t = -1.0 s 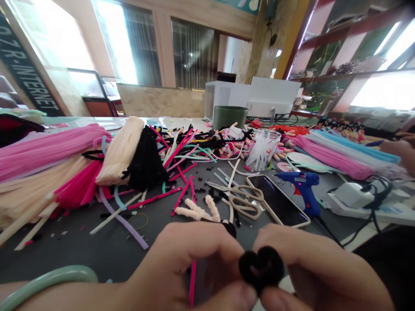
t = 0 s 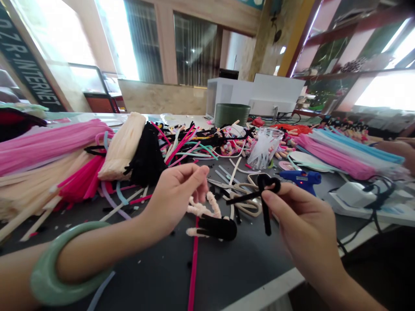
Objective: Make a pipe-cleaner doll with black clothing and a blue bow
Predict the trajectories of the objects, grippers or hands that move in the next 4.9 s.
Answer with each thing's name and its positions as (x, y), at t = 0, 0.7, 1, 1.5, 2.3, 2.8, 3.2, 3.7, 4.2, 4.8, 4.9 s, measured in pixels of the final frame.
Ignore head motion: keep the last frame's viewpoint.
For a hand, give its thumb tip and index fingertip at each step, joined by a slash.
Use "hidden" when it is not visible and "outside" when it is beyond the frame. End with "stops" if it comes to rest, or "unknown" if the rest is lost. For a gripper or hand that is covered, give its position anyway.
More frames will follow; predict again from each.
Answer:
black pipe-cleaner heart loop: (264, 190) (243, 202) (236, 202) (243, 197) (228, 203) (219, 198) (208, 191) (204, 181) (201, 178) (193, 172) (197, 172)
left hand: (210, 171)/(205, 186) (241, 222)/(235, 206) (233, 213)/(231, 216) (221, 199)/(221, 202) (226, 203)/(221, 200) (222, 195)/(206, 181) (215, 191)/(200, 176) (209, 182)/(204, 176) (204, 177)/(203, 173) (198, 171)/(191, 170) (201, 172)/(193, 172)
right hand: (261, 193)/(262, 199) (240, 207)/(243, 209) (234, 214)/(238, 210) (247, 199)/(250, 196) (226, 213)/(233, 199) (242, 202)/(242, 197) (241, 202)/(242, 201) (244, 199)/(247, 195) (232, 207)/(246, 197) (233, 219)/(245, 198) (231, 222)/(242, 200)

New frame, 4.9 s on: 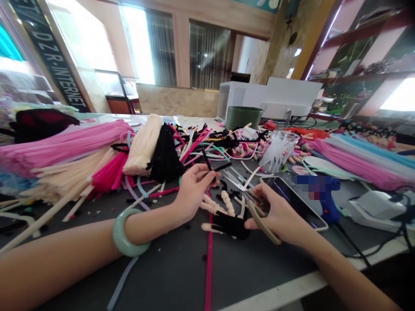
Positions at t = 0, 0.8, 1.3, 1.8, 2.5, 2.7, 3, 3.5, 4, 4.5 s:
black pipe-cleaner heart loop: (213, 171) (215, 176) (221, 172) (222, 177) (224, 180) (223, 180) (223, 180) (220, 177) (226, 182) (226, 183)
beige-handled scissors: (251, 198) (254, 200) (257, 199) (254, 203) (253, 202) (255, 202) (257, 202) (259, 202) (255, 203) (254, 203)
left hand: (217, 171)/(209, 170) (222, 175)/(216, 178) (223, 176)/(220, 176) (227, 179)/(223, 179) (228, 182)/(224, 182) (228, 182)/(224, 182) (228, 181)/(224, 182) (223, 176)/(223, 182) (229, 185)/(226, 182) (229, 187)/(226, 184)
right hand: (245, 221)/(256, 201) (247, 208)/(258, 212) (244, 212)/(256, 208) (245, 211)/(259, 216) (244, 216)/(256, 213) (246, 214)/(258, 215) (247, 208)/(260, 215) (245, 208)/(257, 207) (243, 213)/(255, 213) (243, 213)/(257, 215)

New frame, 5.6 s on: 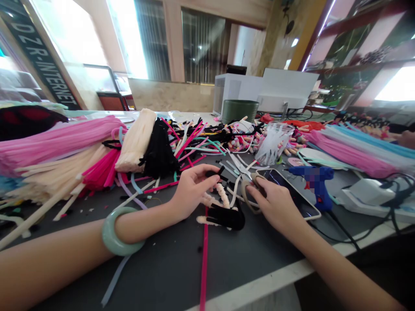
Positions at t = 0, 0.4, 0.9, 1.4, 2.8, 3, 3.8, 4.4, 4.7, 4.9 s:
black pipe-cleaner heart loop: (219, 173) (218, 173) (234, 203) (263, 213) (255, 228) stops
black and cream pipe-cleaner doll: (224, 214) (224, 214) (224, 214) (227, 215) (207, 170) (212, 170) (219, 169) stops
beige-handled scissors: (246, 180) (244, 190) stops
blue hot glue gun: (316, 179) (316, 179) (316, 179) (316, 179) (311, 169) (313, 157) (283, 192) (274, 190) stops
left hand: (220, 176)/(219, 172) (221, 176)/(218, 170) (232, 209)/(233, 195) (235, 235)/(236, 209) (221, 177)/(210, 172) (222, 177)/(210, 172) (213, 170)/(213, 179) (214, 171)/(214, 176) stops
right hand: (249, 187)/(252, 194) (256, 182)/(252, 174) (240, 209)/(238, 206) (266, 205)/(270, 215) (303, 181)/(321, 191) (302, 172)/(319, 181) (262, 208)/(256, 197) (257, 207)/(252, 197) stops

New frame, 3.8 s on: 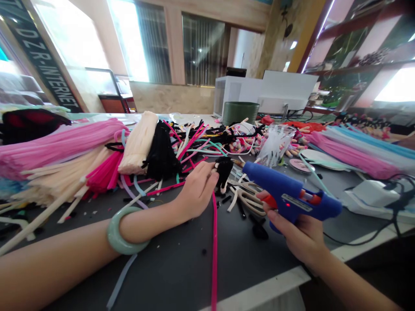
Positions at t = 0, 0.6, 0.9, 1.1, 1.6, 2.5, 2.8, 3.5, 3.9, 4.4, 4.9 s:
blue hot glue gun: (289, 194) (279, 192) (276, 191) (278, 191) (281, 189) (283, 188) (283, 188) (286, 188) stops

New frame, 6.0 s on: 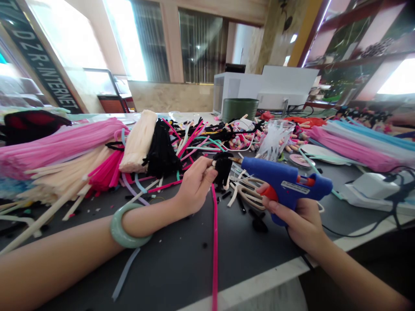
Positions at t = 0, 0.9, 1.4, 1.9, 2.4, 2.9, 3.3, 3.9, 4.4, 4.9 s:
blue hot glue gun: (286, 182) (286, 180) (285, 180) (281, 182) (277, 185) stops
left hand: (216, 169)/(214, 176) (215, 168)/(215, 174) (214, 168)/(214, 175) (223, 179)/(212, 172) (223, 176)/(217, 161) (221, 174)/(216, 165) stops
right hand: (267, 200)/(262, 193) (265, 197)/(262, 191) (265, 198)/(262, 192) (264, 201)/(260, 194) (262, 203)/(258, 195) stops

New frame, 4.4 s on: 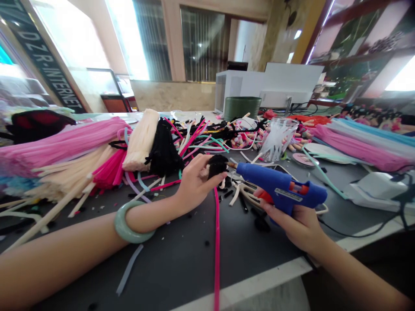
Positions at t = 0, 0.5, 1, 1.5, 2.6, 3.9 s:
left hand: (223, 174)/(218, 166) (224, 172)/(219, 164) (225, 174)/(220, 166) (226, 172)/(219, 170) (227, 175)/(216, 177) (227, 175)/(216, 176)
right hand: (263, 205)/(258, 196) (264, 203)/(260, 196) (262, 204)/(256, 194) (263, 206)/(259, 198) (262, 208)/(260, 206) (262, 208)/(259, 202)

